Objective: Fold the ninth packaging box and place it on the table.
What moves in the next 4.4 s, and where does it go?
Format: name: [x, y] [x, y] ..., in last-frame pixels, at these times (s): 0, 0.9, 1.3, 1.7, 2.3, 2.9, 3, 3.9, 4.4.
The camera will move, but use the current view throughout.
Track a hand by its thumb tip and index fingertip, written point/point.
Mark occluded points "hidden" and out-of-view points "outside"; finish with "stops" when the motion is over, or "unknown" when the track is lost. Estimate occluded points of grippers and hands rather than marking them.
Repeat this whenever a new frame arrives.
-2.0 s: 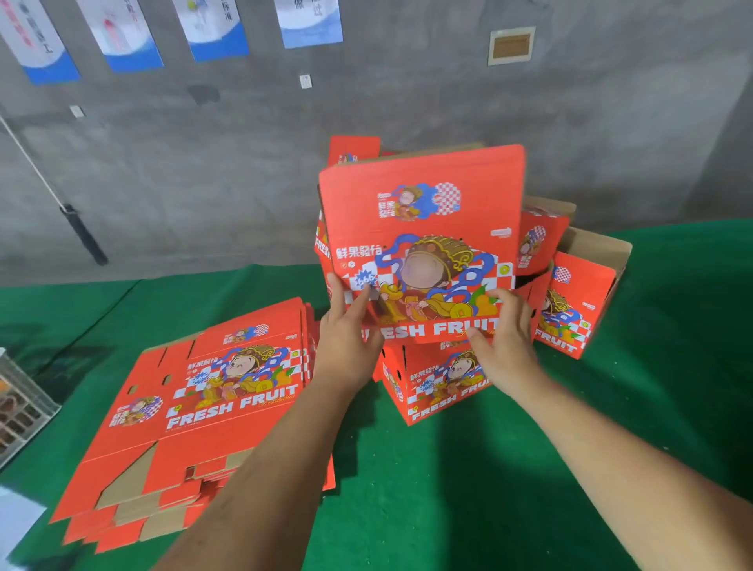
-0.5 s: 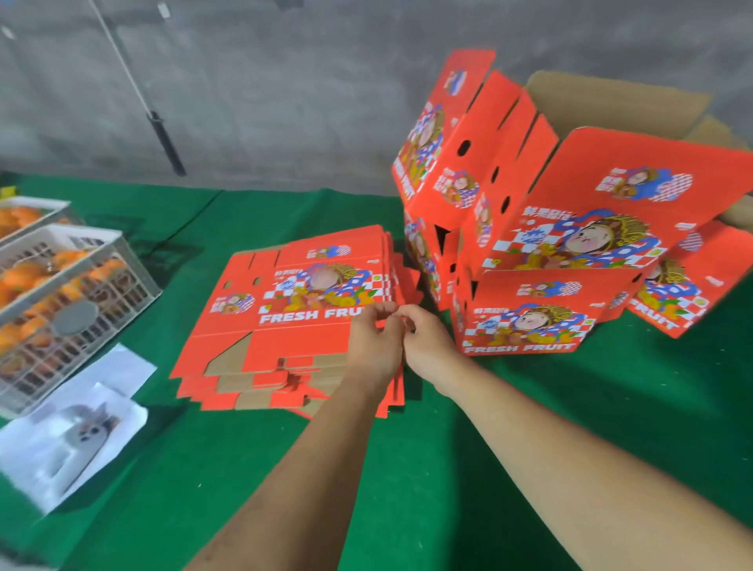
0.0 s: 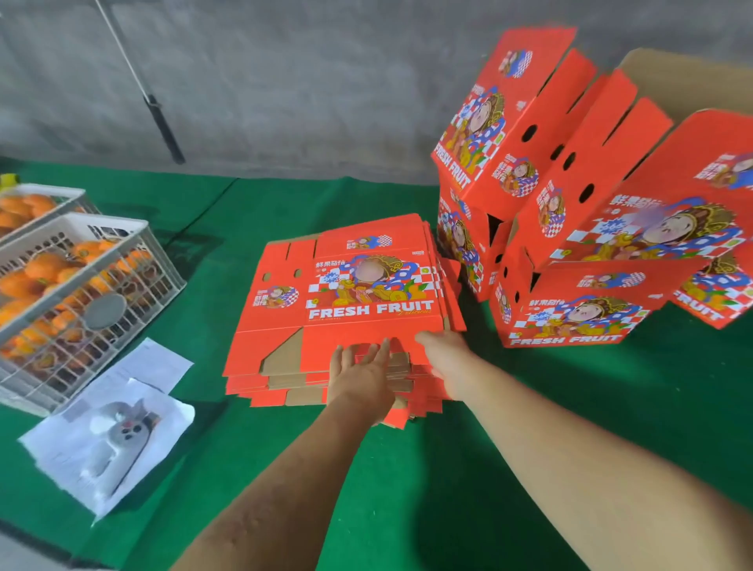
red fresh fruit cardboard box: [341, 300] [334, 316] [338, 318] [406, 340] [473, 387] [617, 457] [629, 449] [653, 423] [641, 449]
left hand: [388, 386]/[385, 332] [384, 419]/[394, 375] [355, 395]/[364, 367] [356, 416]/[328, 361] [404, 476]/[360, 421] outside/[624, 539] outside [536, 390]/[502, 351] [530, 406]/[520, 383]
right hand: [418, 333]/[425, 333] [418, 355]/[429, 360] [437, 354]/[449, 359] [540, 402]/[539, 388] [624, 457]/[625, 425] [645, 515]/[682, 474] [705, 523]/[724, 468] outside [688, 432]/[700, 415]

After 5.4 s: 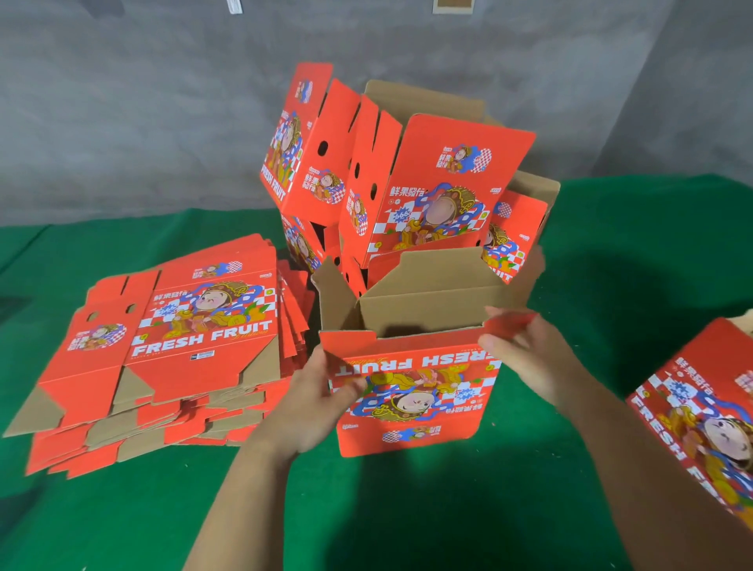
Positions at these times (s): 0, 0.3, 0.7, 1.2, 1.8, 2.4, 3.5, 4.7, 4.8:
red fresh fruit cardboard box: [414, 359] [417, 367] [423, 367] [418, 369] [417, 380] [423, 397] [452, 373] [493, 310] [492, 304]
left hand: [361, 374]/[365, 352] [360, 378]/[353, 353] [353, 360]/[358, 351] [328, 357]/[290, 306] [384, 302]/[392, 296] [410, 347]/[399, 334] [388, 351]/[365, 336] [440, 381]/[456, 366] [444, 372]/[458, 358]
right hand: [475, 344]/[480, 324] [497, 334]/[487, 327] [509, 331]/[495, 333] [487, 350]/[541, 297] [500, 362]/[468, 327] [476, 348]/[486, 331] [527, 353]/[526, 375] [461, 333]/[504, 327] [479, 334]/[510, 314]

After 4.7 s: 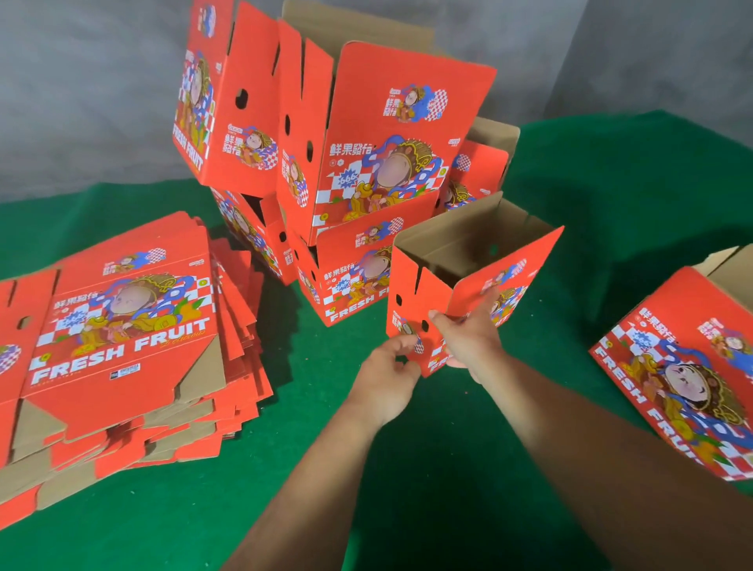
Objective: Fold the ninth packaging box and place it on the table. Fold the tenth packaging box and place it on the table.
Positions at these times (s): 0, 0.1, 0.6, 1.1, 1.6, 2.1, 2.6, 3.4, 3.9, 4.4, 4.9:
red fresh fruit cardboard box: [461, 283] [458, 273] [470, 240] stops
red fresh fruit cardboard box: [94, 336] [94, 336] [94, 336] [85, 336] [122, 328] [250, 363] [339, 344] [389, 353] [394, 387] [403, 350] [386, 359]
left hand: [410, 367]/[425, 350] [413, 356]/[427, 339] [395, 324]/[399, 317] [248, 352]/[227, 315] [215, 373]/[220, 347] [175, 422]/[138, 420] [201, 416]/[217, 418] [289, 411]/[286, 394] [246, 412]/[315, 433] [303, 389]/[305, 379] [241, 355]/[253, 340]
right hand: [428, 310]/[472, 296] [447, 307]/[477, 282] [400, 307]/[392, 316] [268, 354]/[278, 353] [259, 334]/[261, 340] [337, 362]/[324, 346] [445, 364]/[429, 344] [472, 385]/[494, 371] [491, 350]/[458, 348] [484, 334]/[467, 312] [503, 300]/[509, 286]

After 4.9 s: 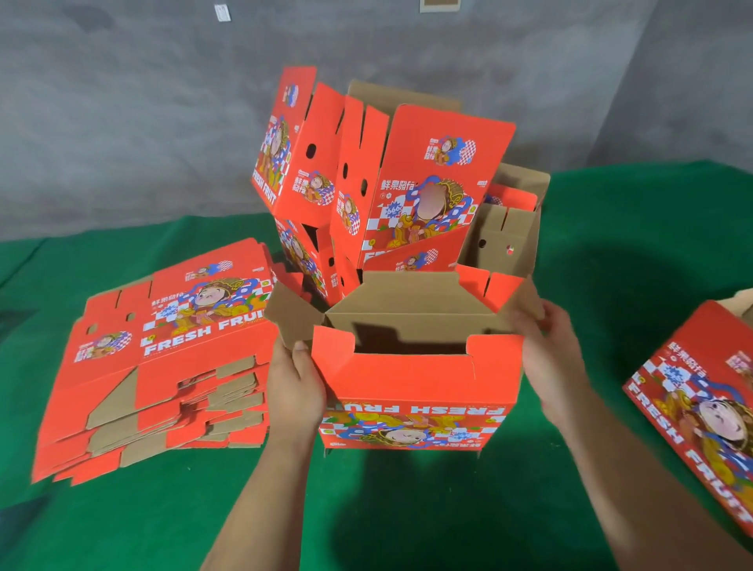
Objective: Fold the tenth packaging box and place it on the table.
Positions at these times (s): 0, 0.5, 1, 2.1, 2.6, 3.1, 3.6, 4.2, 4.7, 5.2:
red fresh fruit cardboard box: [414, 371] [409, 371] [399, 372] [399, 372] [405, 372] [408, 373] [405, 373] [409, 379] [414, 378] [431, 393]
left hand: [296, 343]/[306, 332] [301, 344]/[302, 325] [302, 346]/[305, 326] [315, 345]/[307, 302] [311, 346]/[304, 307] [338, 353]/[341, 318] [367, 347]/[350, 303] [361, 323]/[355, 307] [374, 348]/[345, 311] [337, 337]/[344, 348]
right hand: [516, 312]/[524, 302] [462, 330]/[468, 324] [426, 335]/[452, 297] [415, 340]/[432, 311] [409, 336]/[437, 301] [422, 350]/[445, 302] [460, 350]/[483, 294] [474, 330]/[471, 343] [439, 362]/[472, 310] [495, 314]/[495, 324]

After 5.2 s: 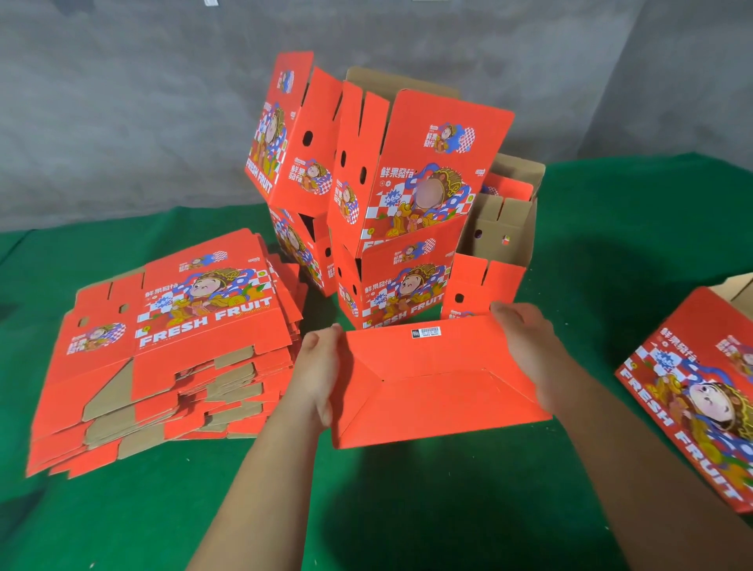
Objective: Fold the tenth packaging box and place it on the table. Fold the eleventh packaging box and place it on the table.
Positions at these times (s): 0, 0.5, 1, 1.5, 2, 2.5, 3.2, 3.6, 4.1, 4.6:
red fresh fruit cardboard box: [435, 379] [436, 363] [438, 383] [455, 306] [497, 316] [536, 301] [529, 293] stops
red fresh fruit cardboard box: [161, 330] [161, 330] [161, 330] [161, 330] [161, 330] [161, 330] [170, 323] [173, 329] [197, 348] [271, 333]
left hand: [339, 325]/[346, 337] [382, 384]/[359, 326] [394, 402]/[374, 387] [406, 368]/[372, 322] [439, 366]/[428, 324] [436, 330]/[440, 323] [261, 337]/[253, 322] [238, 368]/[240, 344] [274, 397]/[273, 356] [200, 413]/[161, 414]
right hand: [496, 301]/[495, 312] [499, 376]/[526, 330] [482, 417]/[513, 365] [470, 364]/[529, 316] [448, 322]/[509, 315] [465, 327]/[491, 322] [282, 333]/[285, 318] [289, 334]/[303, 323] [298, 345]/[314, 345] [374, 325]/[375, 314]

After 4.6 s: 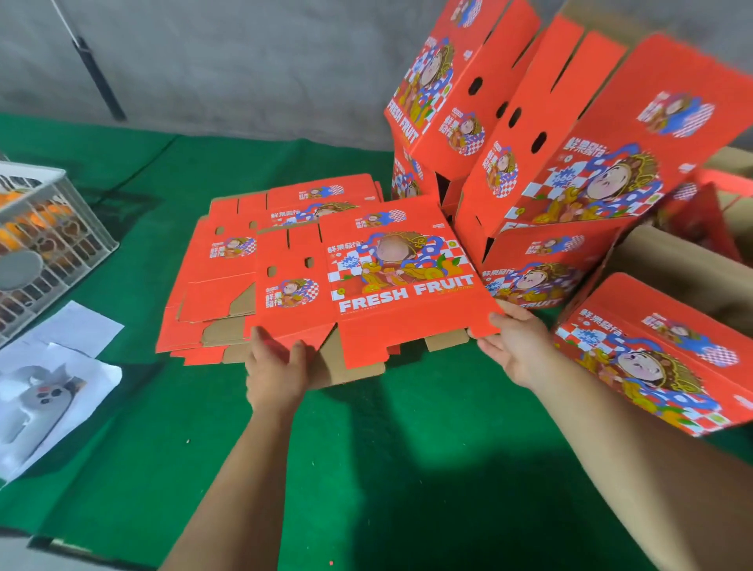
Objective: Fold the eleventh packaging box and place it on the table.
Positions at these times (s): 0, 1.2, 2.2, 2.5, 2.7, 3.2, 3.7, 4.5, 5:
red fresh fruit cardboard box: [371, 288] [453, 301] [562, 313] [526, 362] [515, 368] [518, 371] [510, 365] stops
left hand: [300, 348]/[266, 337] [464, 425]/[459, 429] [474, 291]/[435, 232] [487, 330]/[465, 277] [461, 358]/[437, 303] [438, 349]/[437, 318] [435, 321]/[429, 323] [459, 310]/[472, 286] [468, 311]/[466, 284]
right hand: [491, 317]/[493, 305] [550, 286]/[558, 289] [620, 288]/[611, 254] [550, 325]/[539, 295] [555, 332]/[574, 305] [622, 325]/[621, 311] [621, 341]/[628, 322] [618, 380]/[597, 340] [567, 342]/[642, 277]

